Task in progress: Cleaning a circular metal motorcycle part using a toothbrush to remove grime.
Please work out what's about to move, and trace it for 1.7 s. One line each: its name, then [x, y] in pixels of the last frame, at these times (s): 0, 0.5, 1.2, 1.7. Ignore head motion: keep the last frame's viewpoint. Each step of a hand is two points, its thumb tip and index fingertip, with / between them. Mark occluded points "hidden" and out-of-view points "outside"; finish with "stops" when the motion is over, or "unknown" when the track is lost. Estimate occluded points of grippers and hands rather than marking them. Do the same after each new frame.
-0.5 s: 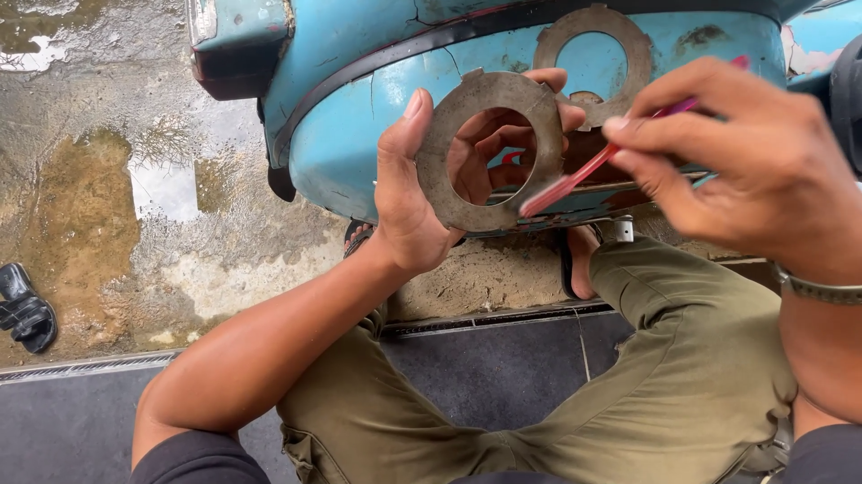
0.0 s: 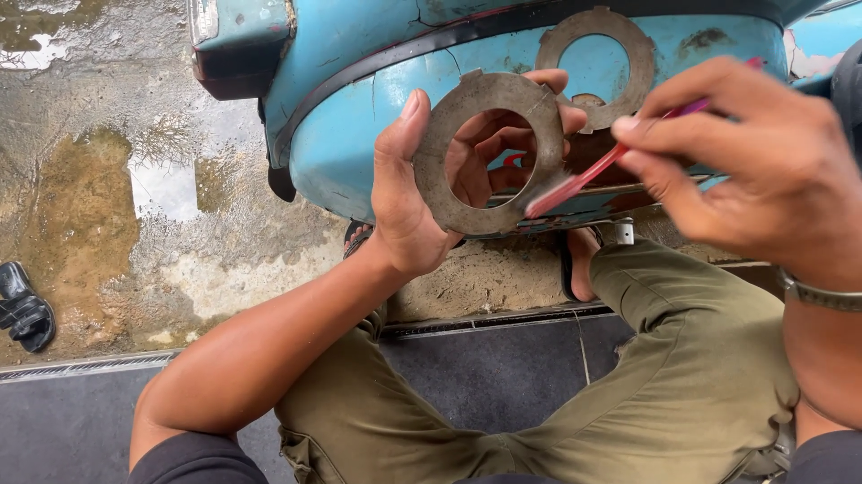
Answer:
red and purple toothbrush: [640, 140] [660, 121] [641, 137] [652, 125]
right hand: [622, 144]/[622, 129] [643, 116]/[651, 103] [626, 137]/[630, 125] [638, 124]/[645, 107]

